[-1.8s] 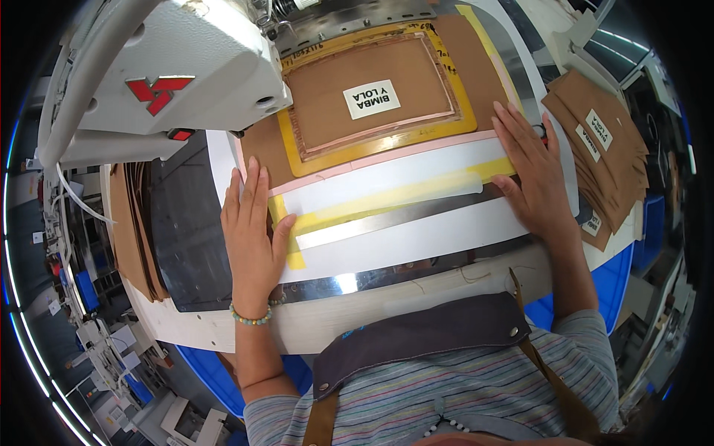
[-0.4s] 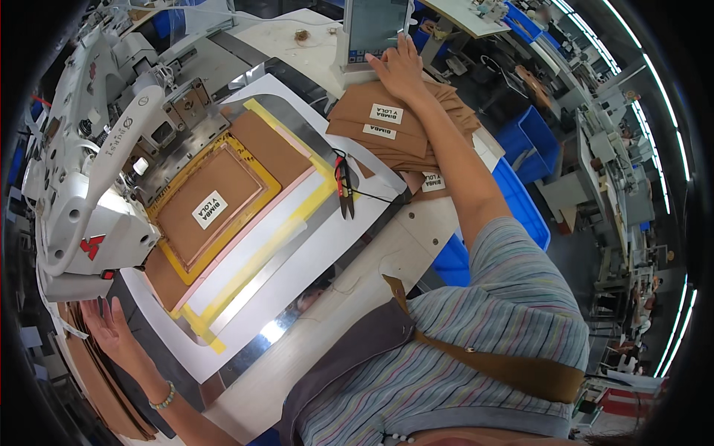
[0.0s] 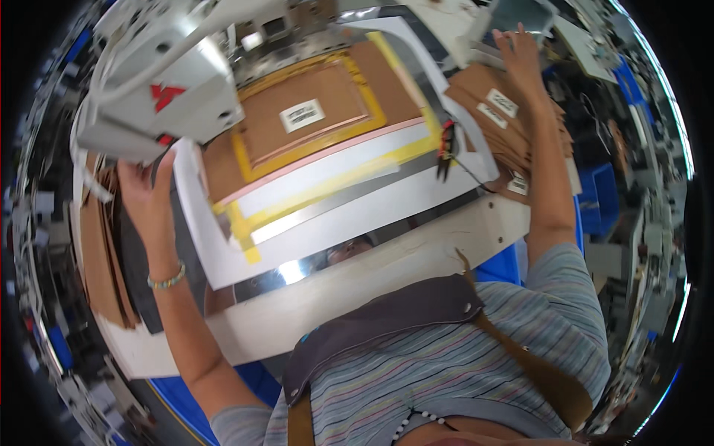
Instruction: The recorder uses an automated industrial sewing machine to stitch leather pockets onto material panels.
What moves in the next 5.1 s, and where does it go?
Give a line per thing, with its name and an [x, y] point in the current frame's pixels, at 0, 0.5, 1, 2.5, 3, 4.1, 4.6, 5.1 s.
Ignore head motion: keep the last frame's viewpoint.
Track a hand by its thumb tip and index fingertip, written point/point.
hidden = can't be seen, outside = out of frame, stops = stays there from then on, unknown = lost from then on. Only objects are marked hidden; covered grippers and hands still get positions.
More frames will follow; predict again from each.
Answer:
brown panel with labeled pocket: [303, 118] [303, 118] [303, 118] [301, 101] [298, 100] [297, 122] [301, 145] [305, 145]
left hand: [170, 154]/[143, 135] [171, 153]/[140, 138] [156, 156]/[136, 146] [163, 155]/[137, 141] [164, 156]/[134, 144] [168, 164]/[147, 154] [332, 408]/[336, 395] [239, 233]/[234, 199]
right hand: [493, 47]/[498, 33] [316, 117]/[308, 92] [484, 44]/[511, 41] [274, 145]/[252, 137] [277, 149]/[253, 138] [288, 171]/[267, 163] [372, 89]/[358, 73] [371, 76]/[358, 58]

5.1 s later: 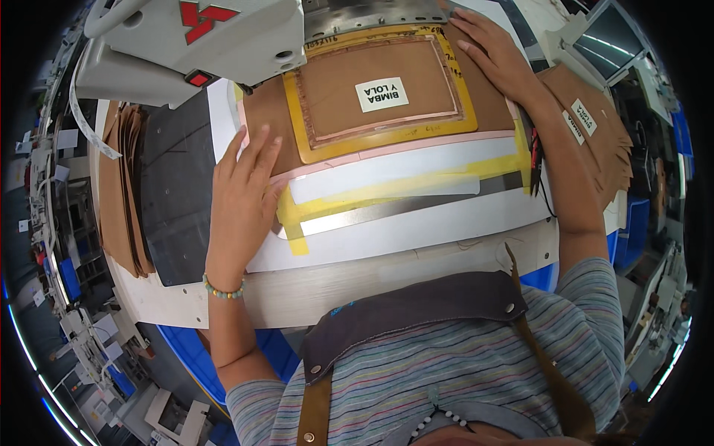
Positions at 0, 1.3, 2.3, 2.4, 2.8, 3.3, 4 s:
brown panel with labeled pocket: [377, 96] [377, 89] [244, 140] [251, 133] [253, 132] [211, 158] [200, 161]
red and black thread snips: [535, 159] [535, 159] [534, 153] [537, 145] [546, 165] [525, 140] [279, 116]
left hand: [282, 182]/[284, 141] [274, 133]/[258, 98] [188, 180]/[181, 182] [194, 186]/[188, 175] [208, 117]/[186, 125] [184, 186]/[185, 182] [189, 196]/[171, 191]
right hand: [464, 41]/[452, 18] [457, 37]/[467, 35] [545, 165]/[537, 142] [544, 160]/[536, 136] [555, 152]/[543, 142] [547, 151]/[542, 129] [281, 126]/[283, 112]

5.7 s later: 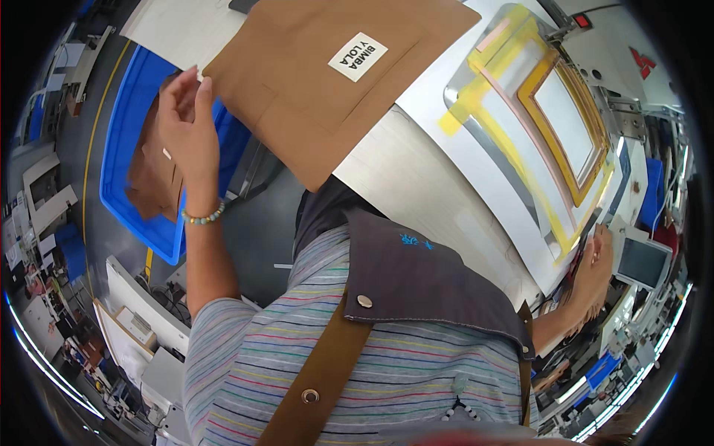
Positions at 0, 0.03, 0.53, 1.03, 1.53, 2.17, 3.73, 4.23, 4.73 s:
brown panel with labeled pocket: [335, 76] [336, 76] [327, 76] [290, 62] [167, 143] [159, 136] stops
brown panel with labeled pocket: hidden hidden hidden hidden hidden hidden hidden outside [395, 24]
red and black thread snips: [582, 248] [585, 246] hidden hidden hidden hidden [577, 264] stops
left hand: [210, 78]/[199, 70] [210, 87]/[202, 80] [256, 131]/[268, 132] [193, 116]/[198, 104] [147, 187]/[137, 189] [163, 121]/[159, 113] unknown
right hand: [593, 239]/[599, 235] [594, 235]/[600, 230] [437, 158]/[420, 116] [411, 133]/[395, 86] [411, 128]/[397, 85] [404, 136]/[395, 88] [387, 136]/[376, 90] [417, 174]/[409, 130] [509, 166]/[519, 139]

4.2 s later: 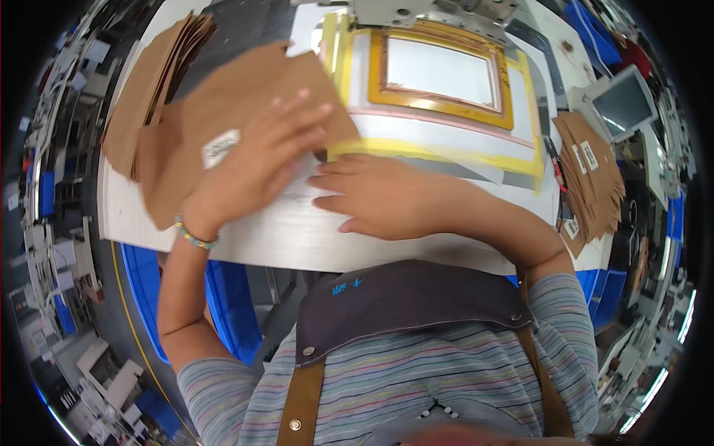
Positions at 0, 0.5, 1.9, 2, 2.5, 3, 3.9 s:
brown panel with labeled pocket: [229, 117] [239, 149] [228, 152] [228, 151] [225, 154] [222, 129] [227, 132]
left hand: [287, 154]/[310, 132] [194, 216]/[184, 199] [214, 217]/[199, 199] [209, 224]/[192, 207] [204, 232]/[198, 218] [184, 210]/[182, 199] [191, 209]/[190, 184]
right hand: [345, 227]/[318, 201] [408, 162]/[397, 134] [356, 161]/[339, 154] [356, 160]/[339, 154] [357, 154]/[342, 150] [358, 138]/[341, 133] [365, 135]/[353, 132]

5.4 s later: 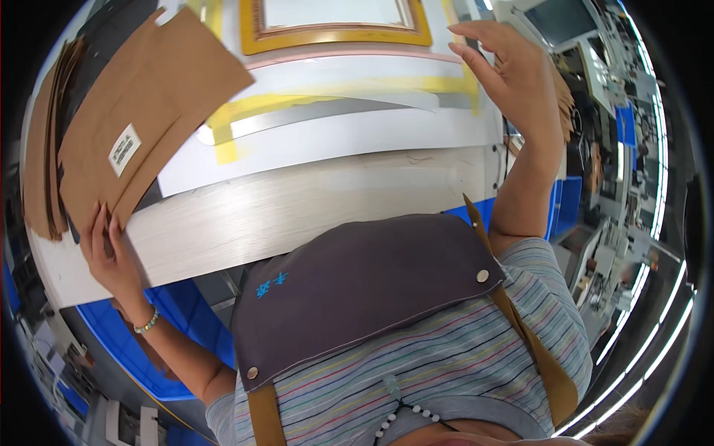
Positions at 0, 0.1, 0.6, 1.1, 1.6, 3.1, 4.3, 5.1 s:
brown panel with labeled pocket: [143, 120] [145, 117] [147, 117] [174, 155] [172, 162] [166, 151] [170, 133] [176, 166]
red and black thread snips: hidden hidden [495, 86] [483, 65] [497, 62] [206, 139] [222, 186] [526, 82]
left hand: [113, 220]/[103, 203] [113, 219]/[106, 206] [131, 213]/[117, 198] [202, 223]/[164, 208] [205, 224]/[165, 216] [211, 195]/[200, 179] [222, 197]/[184, 166] [123, 235]/[106, 223]
right hand: [457, 48]/[455, 31] [480, 78]/[481, 63] [508, 119]/[507, 108] [486, 73]/[482, 52] [498, 58]/[485, 45] [214, 167]/[200, 138] [230, 196]/[241, 174] [520, 79]/[529, 81]

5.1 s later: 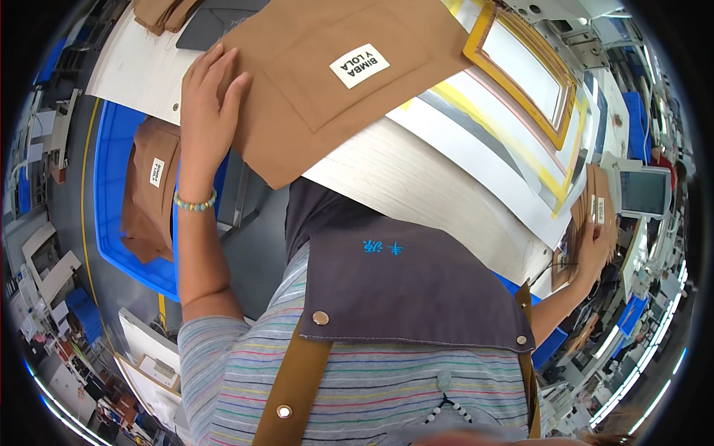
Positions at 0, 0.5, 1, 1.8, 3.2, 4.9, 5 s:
brown panel with labeled pocket: [340, 72] [352, 56] [348, 23] [376, 7] [427, 6] [521, 70] [523, 70]
left hand: [240, 77]/[234, 54] [306, 50]/[296, 3] [255, 37]/[258, 20] [297, 52]/[300, 17] [304, 5]/outside [400, 56]/[428, 29] [395, 57]/[428, 31]
right hand: [592, 216]/[595, 222] [461, 126]/[453, 85] [414, 112]/[414, 62] [468, 93]/[460, 71] [496, 112]/[498, 113] [561, 154]/[572, 132] [564, 158]/[575, 134]

